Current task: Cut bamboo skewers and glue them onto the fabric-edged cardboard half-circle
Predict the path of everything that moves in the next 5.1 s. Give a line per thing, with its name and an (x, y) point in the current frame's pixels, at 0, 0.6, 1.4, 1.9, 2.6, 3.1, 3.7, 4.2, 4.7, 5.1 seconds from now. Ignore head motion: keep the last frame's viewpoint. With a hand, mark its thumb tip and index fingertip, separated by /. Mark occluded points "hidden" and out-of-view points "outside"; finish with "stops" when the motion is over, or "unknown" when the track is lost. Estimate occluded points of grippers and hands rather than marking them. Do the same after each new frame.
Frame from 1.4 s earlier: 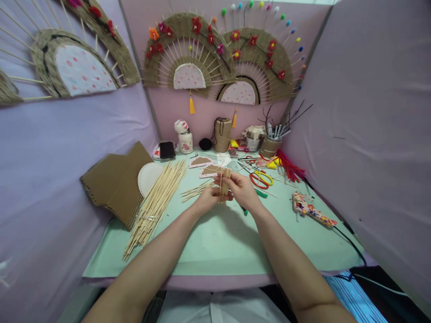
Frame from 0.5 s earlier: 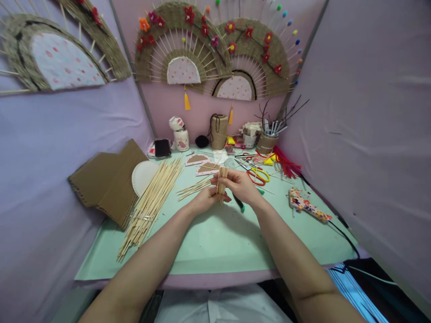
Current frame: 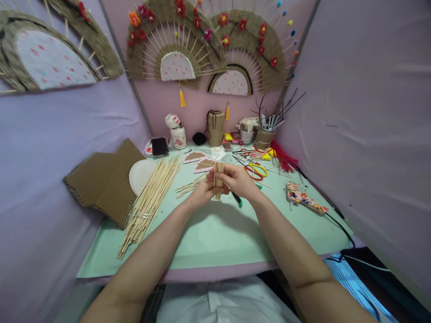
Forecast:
green-handled cutting shears: (238, 195) (238, 195) (238, 195) (238, 195) (238, 195) (238, 195) (238, 195) (238, 186) (259, 172) (251, 175)
left hand: (224, 189)/(228, 191) (225, 196)/(230, 195) (220, 198)/(228, 198) (226, 190)/(230, 194) (228, 185)/(230, 188) (229, 184)/(230, 187) (229, 176)/(227, 182) stops
right hand: (215, 175)/(208, 173) (216, 175)/(211, 173) (216, 175)/(213, 175) (215, 176)/(210, 174) (216, 170)/(208, 173) (215, 169)/(209, 172) (218, 168)/(210, 165) (230, 196)/(242, 175) (256, 182)/(253, 165) (260, 192)/(250, 166)

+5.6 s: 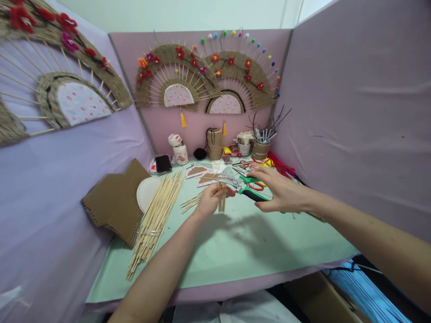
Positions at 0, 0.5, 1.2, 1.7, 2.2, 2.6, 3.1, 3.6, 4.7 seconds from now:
right hand: (259, 202)/(246, 178) (260, 200)/(245, 178) (260, 197)/(251, 185) (260, 196)/(256, 187) (262, 196)/(256, 187) (258, 193)/(252, 184) (261, 196)/(255, 188) (257, 195)/(250, 184) (257, 196)/(251, 187)

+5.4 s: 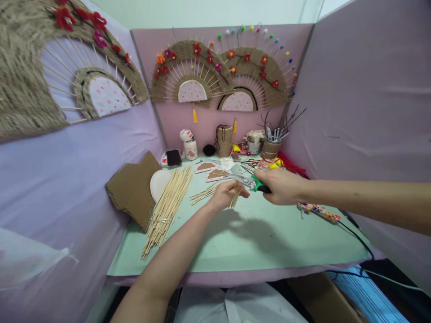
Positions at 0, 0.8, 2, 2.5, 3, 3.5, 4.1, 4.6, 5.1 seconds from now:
bundle of short bamboo skewers: (235, 195) (232, 186) (212, 192) stops
bundle of short bamboo skewers: (203, 195) (203, 195) (215, 187) (210, 185) (221, 198) (214, 178) (231, 184) (231, 187) (233, 189)
green-handled cutting shears: (257, 183) (271, 187) (264, 181) (263, 182) (264, 183) (264, 182) (260, 188) (274, 198) (274, 198)
left hand: (245, 184)/(245, 192) (236, 181)/(235, 181) (210, 191)/(209, 189) (212, 182)/(213, 181) (225, 192)/(224, 193) (218, 173)/(217, 173) (239, 191)/(237, 194) (238, 195)/(240, 198) (237, 204)/(240, 204)
right hand: (267, 188)/(262, 182) (267, 198)/(263, 189) (252, 186)/(252, 180) (252, 187)/(251, 180) (254, 186)/(254, 180) (254, 186)/(254, 180) (254, 195)/(259, 186) (232, 185)/(226, 182) (231, 183)/(226, 183)

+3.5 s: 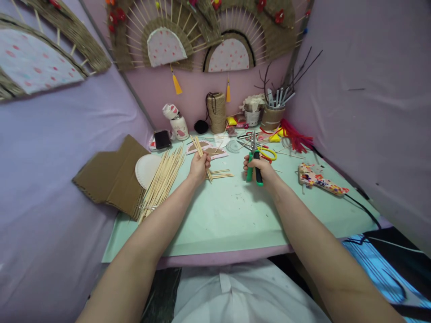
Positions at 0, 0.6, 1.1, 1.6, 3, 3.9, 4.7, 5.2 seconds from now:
bundle of short bamboo skewers: (203, 160) (218, 166) (217, 169) (220, 172) stops
green-handled cutting shears: (255, 161) (252, 167) (260, 192) stops
left hand: (207, 153)/(206, 154) (227, 173)/(227, 175) (228, 177)/(231, 179) (228, 186)/(232, 185) (227, 176)/(230, 176) (227, 169)/(230, 171) (221, 164)/(226, 162) unknown
right hand: (247, 165)/(247, 158) (248, 174)/(255, 164) (218, 167)/(213, 163) (216, 165)/(211, 165) (215, 162)/(209, 161) stops

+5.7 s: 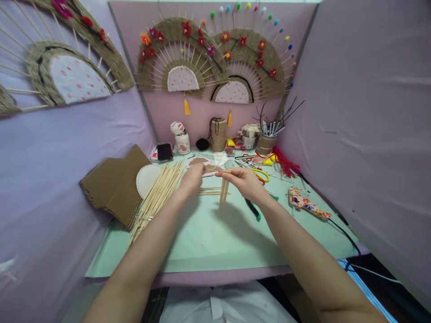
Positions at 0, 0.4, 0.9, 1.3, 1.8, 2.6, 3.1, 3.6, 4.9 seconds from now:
left hand: (204, 171)/(206, 173) (223, 197)/(224, 198) (228, 193)/(227, 195) (228, 190)/(228, 191) (227, 188)/(221, 178) (227, 189)/(229, 190) (227, 191)/(229, 191) (230, 192)/(231, 193) (228, 201)/(233, 200)

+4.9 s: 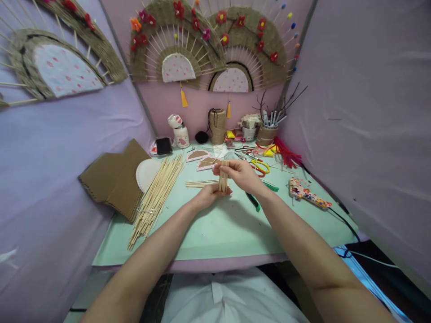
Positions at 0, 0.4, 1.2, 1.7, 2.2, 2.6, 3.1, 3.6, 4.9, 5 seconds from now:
left hand: (227, 192)/(232, 192) (227, 193)/(230, 192) (228, 192)/(229, 192) (227, 193)/(230, 192) (226, 191)/(230, 192) (228, 190)/(231, 189) (228, 178)/(229, 181) (232, 176)/(232, 179) (233, 171)/(231, 174) (233, 171)/(232, 174)
right hand: (220, 166)/(214, 168) (219, 166)/(214, 168) (220, 166)/(214, 167) (220, 166)/(215, 168) (219, 168)/(215, 169) (219, 168)/(215, 170) (217, 167)/(212, 169) (219, 165)/(215, 171) (247, 186)/(252, 166) unknown

